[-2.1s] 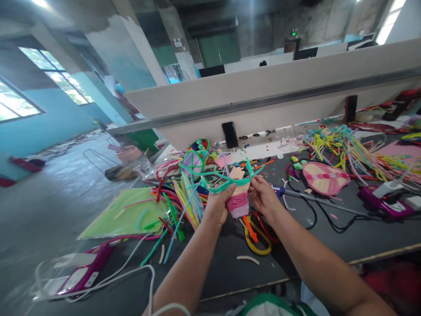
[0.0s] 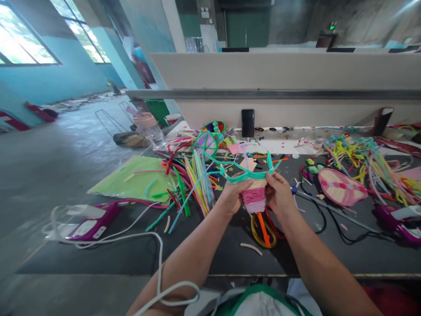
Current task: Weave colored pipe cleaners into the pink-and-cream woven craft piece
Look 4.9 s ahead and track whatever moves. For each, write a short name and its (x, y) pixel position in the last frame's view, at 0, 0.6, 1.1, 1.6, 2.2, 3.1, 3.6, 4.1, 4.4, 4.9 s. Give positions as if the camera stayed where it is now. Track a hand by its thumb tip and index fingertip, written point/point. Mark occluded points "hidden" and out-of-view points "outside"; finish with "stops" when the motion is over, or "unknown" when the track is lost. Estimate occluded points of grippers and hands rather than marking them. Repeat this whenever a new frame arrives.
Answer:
pink-and-cream woven pipe cleaner piece with teal edge: (254, 191) (255, 193) (253, 201) (254, 208) (252, 206) (259, 206) (260, 212) (261, 218) stops
left hand: (254, 181)/(252, 170) (255, 182)/(251, 170) (253, 185)/(253, 179) (259, 192)/(257, 187) (257, 190)/(258, 179) (254, 182)/(255, 182) (256, 187)/(255, 188) (259, 197)/(256, 185) stops
right hand: (266, 175)/(267, 177) (265, 177)/(265, 172) (267, 184)/(264, 176) (263, 186)/(262, 182) (260, 185)/(257, 182) (266, 181)/(265, 182) (269, 184)/(265, 184) (262, 195)/(260, 192) (262, 193)/(258, 189) (261, 193)/(255, 188)

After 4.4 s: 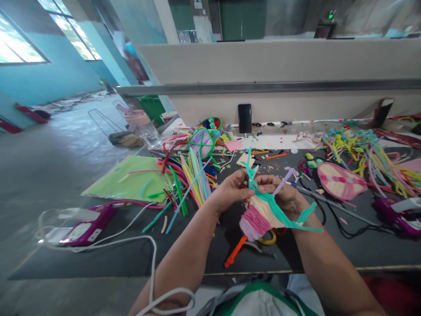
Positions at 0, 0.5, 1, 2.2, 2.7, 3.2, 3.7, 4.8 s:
pink-and-cream woven pipe cleaner piece with teal edge: (261, 214) (262, 215) (257, 214) (254, 209) (253, 210) (253, 208) stops
left hand: (256, 194)/(256, 179) (259, 193)/(256, 182) (252, 180)/(249, 180) (260, 193)/(260, 189) (259, 192)/(257, 190) (258, 190)/(258, 188) (257, 186)/(254, 187) (258, 188)/(254, 189)
right hand: (260, 190)/(255, 186) (259, 190)/(252, 186) (257, 191)/(252, 187) (260, 185)/(256, 177) stops

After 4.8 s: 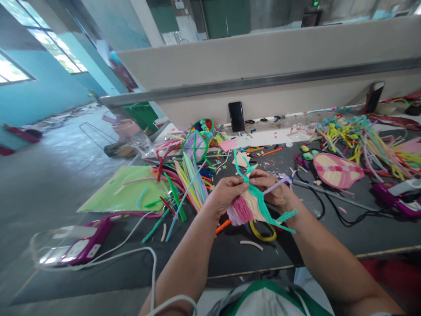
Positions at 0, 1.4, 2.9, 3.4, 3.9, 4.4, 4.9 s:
pink-and-cream woven pipe cleaner piece with teal edge: (248, 205) (247, 207) (242, 207) (235, 202) (240, 201) (245, 199) (251, 210)
left hand: (252, 187)/(249, 188) (249, 181)/(246, 186) (246, 180)/(245, 183) (235, 175)/(235, 176) (241, 177)/(240, 178) (244, 176)/(245, 177) (254, 186)/(253, 189)

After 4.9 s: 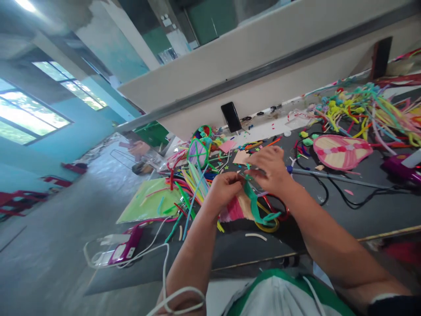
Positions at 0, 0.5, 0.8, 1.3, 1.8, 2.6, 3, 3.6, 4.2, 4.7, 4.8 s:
pink-and-cream woven pipe cleaner piece with teal edge: (242, 205) (244, 195) (244, 197) (245, 201) (245, 202) (249, 201) (245, 200) (245, 202) (246, 202) (231, 182) (232, 183)
left hand: (244, 181)/(244, 184) (238, 171)/(238, 170) (240, 174)/(239, 175) (242, 177)/(241, 180) (242, 175)/(239, 169) (246, 175)/(243, 180) (242, 175)/(239, 180) (241, 175)/(243, 181) (241, 174)/(240, 176) (212, 166)/(213, 165) (213, 167)/(214, 167)
right hand: (251, 167)/(248, 163) (248, 168)/(248, 164) (242, 172)/(243, 170) (243, 172)/(245, 174) (242, 174)/(243, 174) (244, 173)/(246, 173) (244, 172)/(243, 170) (245, 173)/(246, 172) (244, 173)/(246, 171) (247, 180)/(242, 168) (243, 175)/(240, 165)

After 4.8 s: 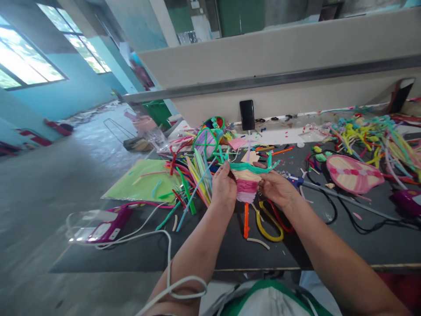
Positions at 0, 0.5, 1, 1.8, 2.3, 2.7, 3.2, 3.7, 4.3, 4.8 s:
pink-and-cream woven pipe cleaner piece with teal edge: (247, 183) (252, 184) (252, 182) (254, 184) (256, 179) (254, 180) (252, 184) (250, 209) (252, 221) (251, 214)
left hand: (229, 161)/(230, 162) (232, 164)/(231, 162) (230, 159)/(234, 159) (247, 167)/(242, 166) (233, 160)/(238, 162) (234, 161)/(237, 160) (238, 164)/(237, 165) (250, 180)/(253, 182) (259, 198)/(260, 201) (255, 180)/(256, 182)
right hand: (261, 177)/(257, 166) (265, 167)/(257, 164) (266, 168)/(259, 163) (266, 167)/(259, 163) (270, 163)/(265, 160) (267, 166)/(263, 162) (279, 160)/(278, 157) (254, 167)/(253, 169) unknown

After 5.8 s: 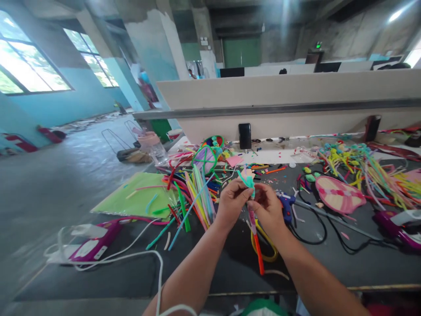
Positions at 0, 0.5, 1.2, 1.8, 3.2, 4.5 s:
pink-and-cream woven pipe cleaner piece with teal edge: (250, 193) (266, 200) (264, 200) (265, 200) (256, 202) (269, 222)
left hand: (252, 190)/(250, 192) (235, 177)/(231, 168) (272, 207)/(270, 194) (257, 194)/(258, 189) (252, 189)/(250, 182) (265, 204)/(268, 200)
right hand: (250, 201)/(255, 187) (278, 183)/(280, 178) (276, 185)/(280, 182) (278, 185)/(282, 182) (276, 194)/(282, 180) (270, 194)/(266, 192)

